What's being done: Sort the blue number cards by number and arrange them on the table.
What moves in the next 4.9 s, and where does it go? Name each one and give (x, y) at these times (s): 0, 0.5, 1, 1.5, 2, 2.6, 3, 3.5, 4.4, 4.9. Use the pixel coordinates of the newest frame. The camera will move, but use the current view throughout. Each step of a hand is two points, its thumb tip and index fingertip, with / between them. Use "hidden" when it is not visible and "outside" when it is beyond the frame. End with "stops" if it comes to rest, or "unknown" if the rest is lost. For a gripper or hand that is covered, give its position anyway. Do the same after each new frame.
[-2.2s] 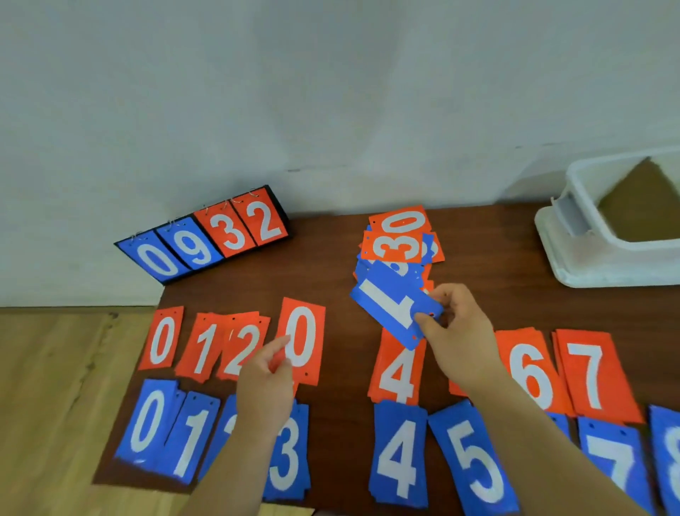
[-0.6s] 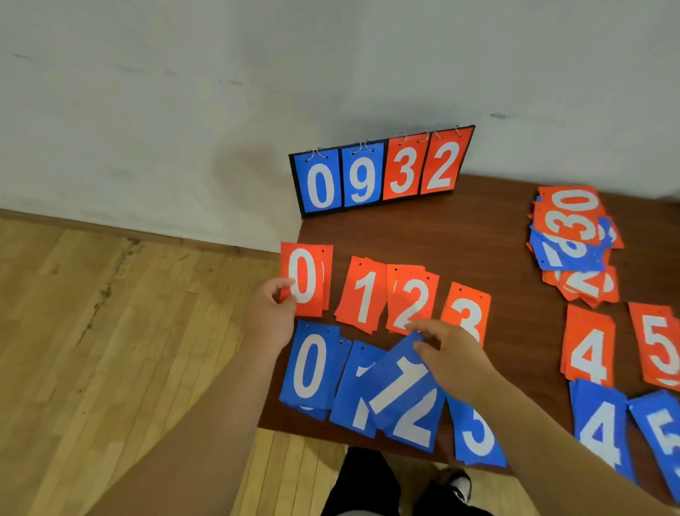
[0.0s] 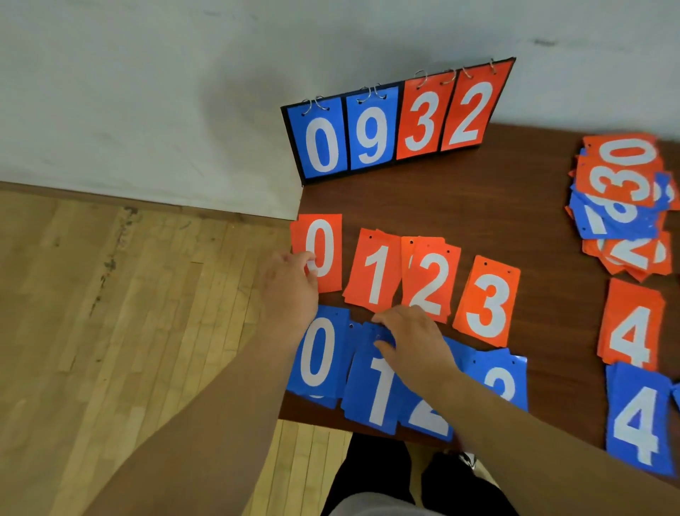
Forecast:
blue 1 card: (378, 383) (374, 365) stops
blue 7 card: (601, 218) (601, 218) (601, 218) (601, 218) (601, 218) (578, 225) (593, 226) (619, 276) outside (646, 460)
red 2 card: (631, 253) (631, 253) (631, 253) (631, 253) (629, 251) (669, 244) outside outside outside (643, 332)
left hand: (313, 266)/(310, 255) (403, 319)/(384, 287) (611, 359)/(579, 316) (605, 307)/(571, 266) (611, 256)/(603, 215) (581, 240)/(560, 219) (583, 239)/(588, 214) (619, 289)/(624, 266) outside (644, 441)/outside
right hand: (378, 341)/(375, 319) (511, 319)/(526, 290) outside outside (637, 255)/(664, 238) outside outside outside outside outside

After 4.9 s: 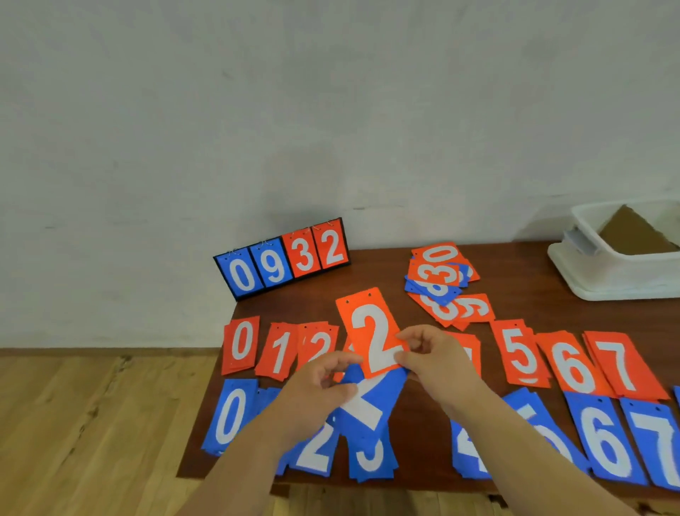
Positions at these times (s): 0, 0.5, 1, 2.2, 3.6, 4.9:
blue 7 card: (368, 399) (374, 325) (368, 339) (577, 391) (667, 438) (667, 438)
red 2 card: (371, 332) (289, 324) (310, 344) (316, 350) stops
red 9 card: (472, 309) (472, 309) (472, 309) (472, 309) (472, 309) (514, 282)
left hand: (355, 382)/(365, 358) (282, 335)/(286, 313) (292, 351)/(303, 336) (574, 408)/(583, 392) (457, 325)/(435, 304) (420, 267)/(417, 262)
right hand: (394, 352)/(396, 339) (399, 325)/(410, 302) (384, 347)/(391, 334) (612, 419)/(620, 415) (533, 331)/(533, 316) (534, 277)/(526, 274)

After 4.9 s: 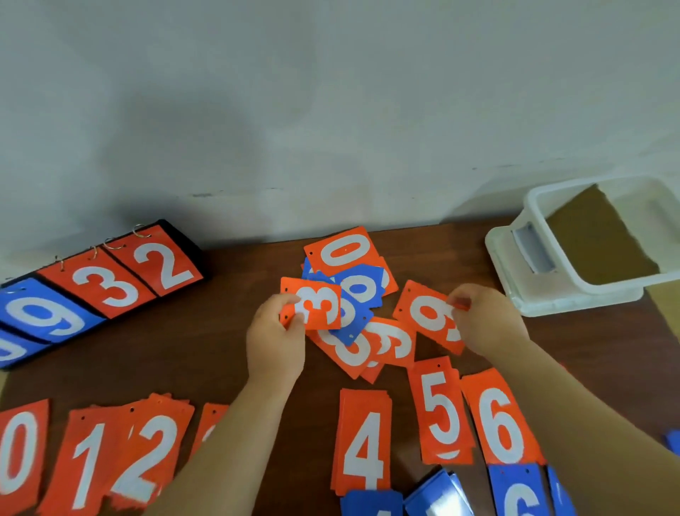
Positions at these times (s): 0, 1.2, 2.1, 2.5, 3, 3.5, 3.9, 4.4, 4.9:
red 3 card: (311, 304) outside (207, 461) (211, 448) stops
red 9 card: (432, 316) outside (311, 503) (355, 494) (534, 450) (665, 393) (641, 392) stops
red 8 card: (345, 347) (345, 347) (345, 347) (345, 347) (345, 347) (345, 347) (345, 347) (345, 347) (323, 353)
left hand: (296, 309)/(293, 296) outside (166, 457)/(191, 415) (278, 487)/(284, 448) (525, 486)/(532, 455) (674, 422)/(674, 393) (490, 398)/(472, 366) (324, 356)/(292, 328) (325, 359)/(278, 315)
right hand: (460, 308)/(449, 301) outside outside outside (582, 494)/(586, 485) outside (593, 390)/(589, 371) (397, 349)/(398, 326) (391, 348)/(389, 323)

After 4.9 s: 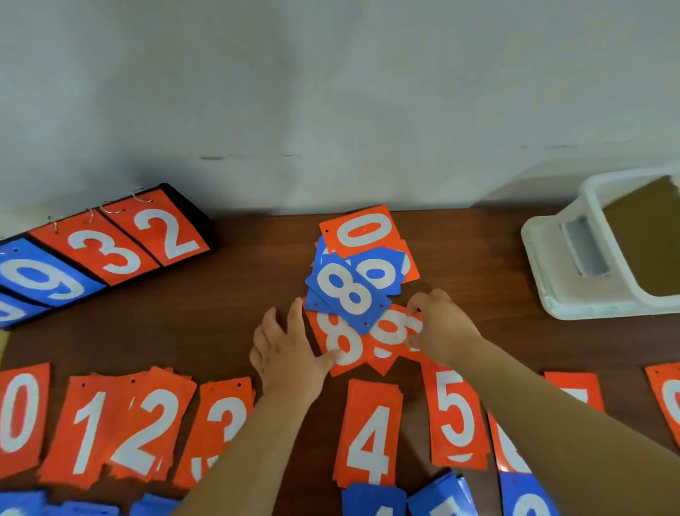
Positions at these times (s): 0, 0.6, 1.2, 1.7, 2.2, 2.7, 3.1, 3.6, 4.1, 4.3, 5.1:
red 8 card: (337, 339) (322, 331) (415, 403) (635, 407) (639, 397) stops
red 9 card: (396, 330) (451, 337) (568, 381) outside (670, 404) outside stops
blue 8 card: (346, 291) (346, 291) (346, 291) (346, 291) (346, 291) (346, 291) (346, 291) (336, 301) (310, 325) (307, 322) (565, 455)
red 9 card: (380, 356) (380, 356) (380, 356) (380, 356) (380, 356) (380, 356) (380, 356) (376, 339) (404, 333) (423, 342) (643, 408)
left hand: (339, 347)/(292, 297) (335, 354)/(298, 314) (441, 428)/(433, 391) (673, 440)/(674, 411) (652, 442)/(610, 399) (447, 409)/(409, 376) (331, 350)/(301, 317) (347, 328)/(345, 293) (339, 350)/(308, 322) (338, 347)/(305, 313) (559, 471)/(574, 448)
right hand: (410, 341)/(410, 314) (476, 343)/(476, 333) (634, 415)/(635, 410) outside outside (560, 395)/(558, 360) (408, 357)/(413, 330) (375, 350)/(385, 325) (418, 343)/(420, 331) (435, 353)/(441, 342) outside

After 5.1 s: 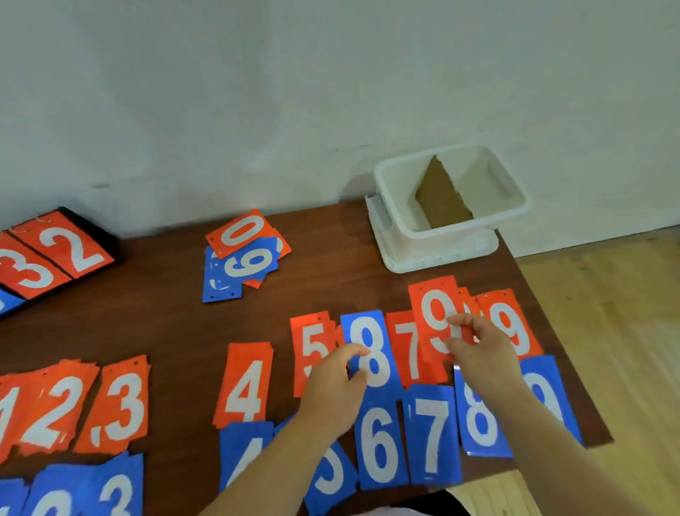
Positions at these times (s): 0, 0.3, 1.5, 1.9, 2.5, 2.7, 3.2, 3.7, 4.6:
blue 8 card: (370, 354) (482, 402) (488, 414) stops
red 9 card: (440, 318) (526, 334) (503, 314) stops
blue 6 card: (248, 263) (248, 263) (248, 263) (248, 263) (244, 263) (246, 263) (269, 276) (349, 329) (328, 391)
blue 6 card: (220, 280) (220, 280) (220, 280) (220, 280) (215, 273) (215, 274) (196, 302) (275, 397) (280, 474)
left hand: (360, 364)/(369, 346) (470, 413)/(482, 395) (390, 376)/(365, 359) (239, 348)/(213, 329) (233, 292)/(201, 269) (234, 291)/(203, 266) (203, 323)/(194, 305) (259, 433)/(265, 408) (249, 479)/(256, 476)
right hand: (451, 338)/(448, 318) (552, 354)/(548, 338) (457, 353)/(454, 326) (325, 328)/(326, 303) (254, 270)/(259, 249) (256, 276)/(262, 253) (287, 277)/(286, 272) (375, 351)/(374, 344) (356, 430)/(355, 413)

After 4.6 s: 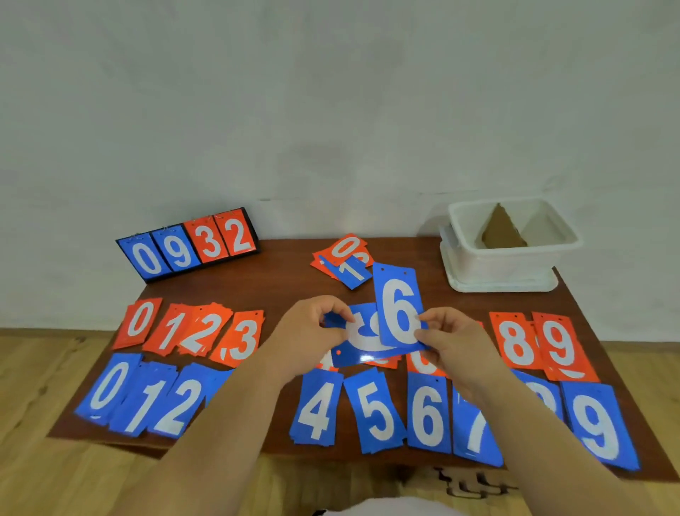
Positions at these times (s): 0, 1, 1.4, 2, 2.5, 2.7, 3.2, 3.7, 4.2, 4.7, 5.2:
blue 6 card: (398, 306) (365, 290) (365, 314) (462, 413) (433, 408) hidden hidden hidden hidden hidden hidden
blue 6 card: (364, 334) (303, 294) (264, 332) (346, 382) (402, 400) (429, 409) (429, 418) (429, 418) hidden hidden hidden
red 0 card: (344, 248) (344, 248) (344, 248) (344, 248) (344, 248) (344, 248) (344, 248) (344, 248) (345, 247) (349, 249) (326, 253)
left hand: (347, 329)/(354, 320) (281, 299)/(288, 283) (240, 332)/(249, 317) (326, 377)/(336, 363) (387, 395)/(399, 379) (417, 401)/(426, 389) (360, 363)/(343, 340) (305, 289)/(292, 272) (341, 253)/(332, 242) (340, 261)/(336, 248) (321, 254)/(319, 246)
right hand: (414, 331)/(415, 321) (371, 316)/(371, 301) (372, 337)/(374, 319) (474, 432)/(476, 420) (471, 423)/(470, 415) (493, 419)/(491, 411) (440, 358)/(445, 338) (368, 295)/(375, 282) (351, 281)/(361, 270) (352, 282)/(361, 272) (365, 281)/(372, 272)

